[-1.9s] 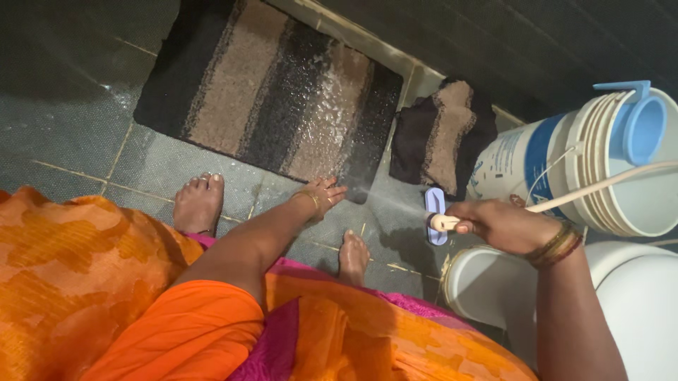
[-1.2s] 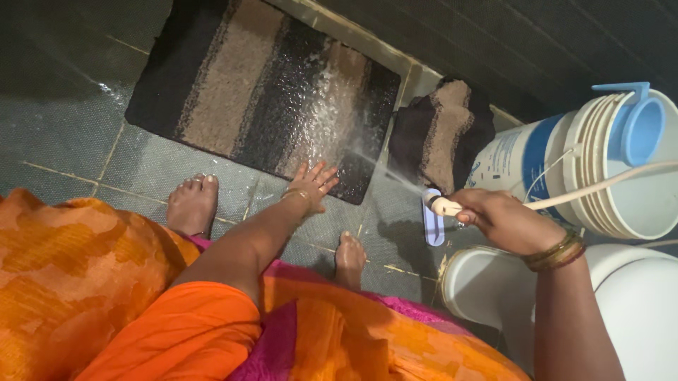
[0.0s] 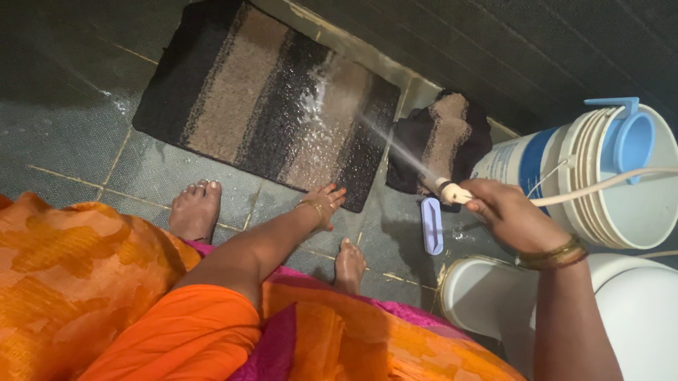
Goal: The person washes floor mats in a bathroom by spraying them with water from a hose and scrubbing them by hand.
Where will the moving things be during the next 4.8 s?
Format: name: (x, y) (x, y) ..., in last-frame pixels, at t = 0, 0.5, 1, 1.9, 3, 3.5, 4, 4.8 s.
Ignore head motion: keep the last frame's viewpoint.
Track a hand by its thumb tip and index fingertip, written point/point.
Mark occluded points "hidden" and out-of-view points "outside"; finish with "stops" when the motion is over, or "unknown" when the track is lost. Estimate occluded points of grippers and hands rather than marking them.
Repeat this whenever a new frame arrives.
cream hand sprayer with hose: (457, 194) (453, 220) (458, 220) (464, 189) (457, 223) (461, 225) (456, 216) (448, 197)
left hand: (332, 230)/(344, 197) (326, 237)/(349, 208) (329, 233)/(348, 203) (326, 213)/(335, 180) (324, 214)/(335, 180) (327, 218)/(336, 184) (320, 204)/(327, 174) (321, 207)/(328, 173)
right hand: (464, 204)/(454, 191) (467, 228)/(453, 219) (475, 229)/(457, 217) (472, 197)/(466, 182) (474, 234)/(456, 220) (480, 234)/(462, 219) (471, 229)/(456, 211) (456, 207)/(449, 190)

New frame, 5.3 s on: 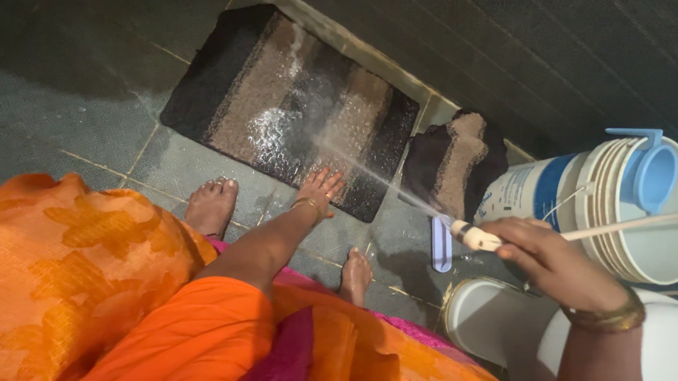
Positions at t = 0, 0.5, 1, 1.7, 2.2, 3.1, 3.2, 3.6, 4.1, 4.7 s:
cream hand sprayer with hose: (480, 239) (497, 245) (498, 226) (497, 244) (511, 258) (517, 250) (511, 223) (479, 188) (459, 196) (449, 182)
left hand: (334, 216)/(343, 182) (333, 217)/(343, 181) (334, 216)/(343, 181) (326, 195)/(338, 179) (251, 62)/(223, 44) (233, 10)/outside (239, 45)/(231, 37) (357, 202)/(356, 196) (453, 207)/(460, 184) (414, 190)/(423, 161)
right hand: (495, 251)/(476, 235) (512, 260)/(493, 238) (514, 240)/(500, 221) (515, 257)/(497, 240) (532, 265)/(515, 245) (533, 257)/(516, 239) (531, 241)/(513, 221) (495, 199)/(485, 184) (468, 207)/(464, 190) (456, 192)/(453, 185)

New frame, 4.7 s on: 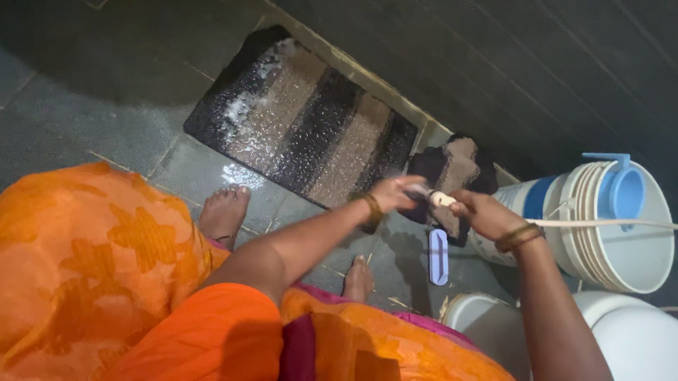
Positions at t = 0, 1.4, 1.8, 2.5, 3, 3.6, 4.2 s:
cream hand sprayer with hose: (443, 200) (491, 232) (506, 245) (506, 229) (501, 217) (506, 213) (492, 215)
left hand: (410, 208)/(420, 182) (336, 204)/(346, 172) (337, 204)/(347, 172) (336, 204)/(347, 171) (336, 204)/(347, 170) (335, 203)/(345, 170) (326, 216)/(339, 187)
right hand: (449, 209)/(446, 204) (501, 239)/(486, 229) (523, 248)/(508, 241) (518, 233)/(507, 230) (515, 224)/(500, 218) (521, 221)/(505, 214) (511, 224)/(496, 212)

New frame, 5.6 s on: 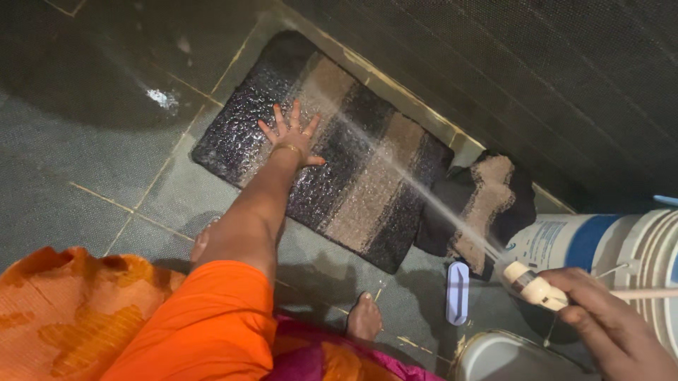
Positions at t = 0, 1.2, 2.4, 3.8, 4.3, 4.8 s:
cream hand sprayer with hose: (538, 290) (523, 300) (512, 325) (496, 310) (494, 314) (489, 316)
left hand: (324, 167)/(317, 117) (338, 217)/(329, 185) stops
right hand: (565, 307)/(545, 287) (544, 315)/(521, 299) (539, 341)/(517, 313) (518, 333)/(505, 301) (510, 334)/(493, 307) (501, 332)/(485, 304)

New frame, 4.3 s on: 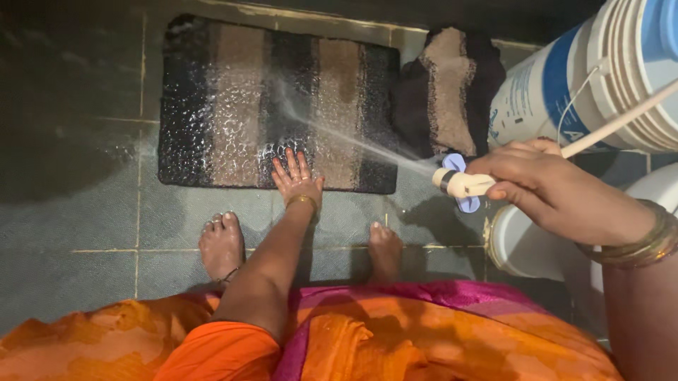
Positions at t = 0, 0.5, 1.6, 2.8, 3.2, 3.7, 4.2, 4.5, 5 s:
cream hand sprayer with hose: (466, 185) (467, 189) (465, 187) (458, 173) (456, 183) (450, 165) (427, 135) (423, 121) (412, 115)
left hand: (320, 176)/(299, 152) (320, 174)/(298, 151) (321, 175)/(298, 150) (321, 177)/(298, 151) (320, 175)/(298, 150) (321, 175)/(297, 150) (375, 156)/(367, 112) (423, 141)/(418, 112) (399, 132)/(398, 98)
right hand: (485, 195)/(464, 180) (481, 198)/(461, 180) (477, 194)/(462, 176) (465, 175)/(464, 162) (464, 191)/(459, 181) (461, 170)/(453, 157) (433, 139)/(438, 128) (430, 119)/(434, 100) (417, 121)/(428, 116)

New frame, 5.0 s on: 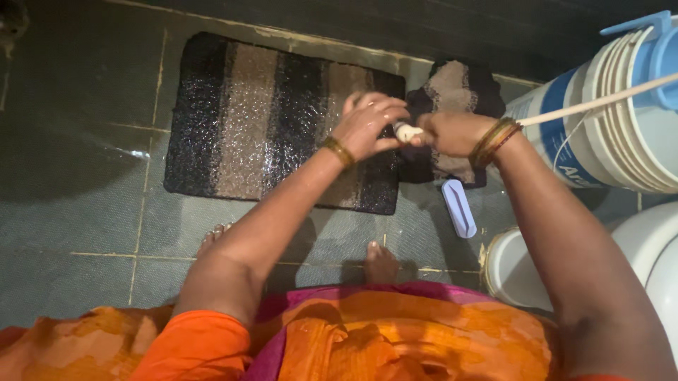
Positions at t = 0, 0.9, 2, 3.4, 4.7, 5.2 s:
cream hand sprayer with hose: (409, 133) (428, 190) (424, 161) (417, 169) (431, 158) (422, 192)
left hand: (396, 149)/(397, 118) (336, 202)/(353, 183) (332, 201)/(351, 181) (331, 195)/(338, 170) stops
right hand: (413, 139)/(424, 136) (430, 192)/(437, 190) (429, 166)/(435, 160) (425, 177)/(419, 169) (440, 162)/(447, 157) (427, 195)/(433, 192)

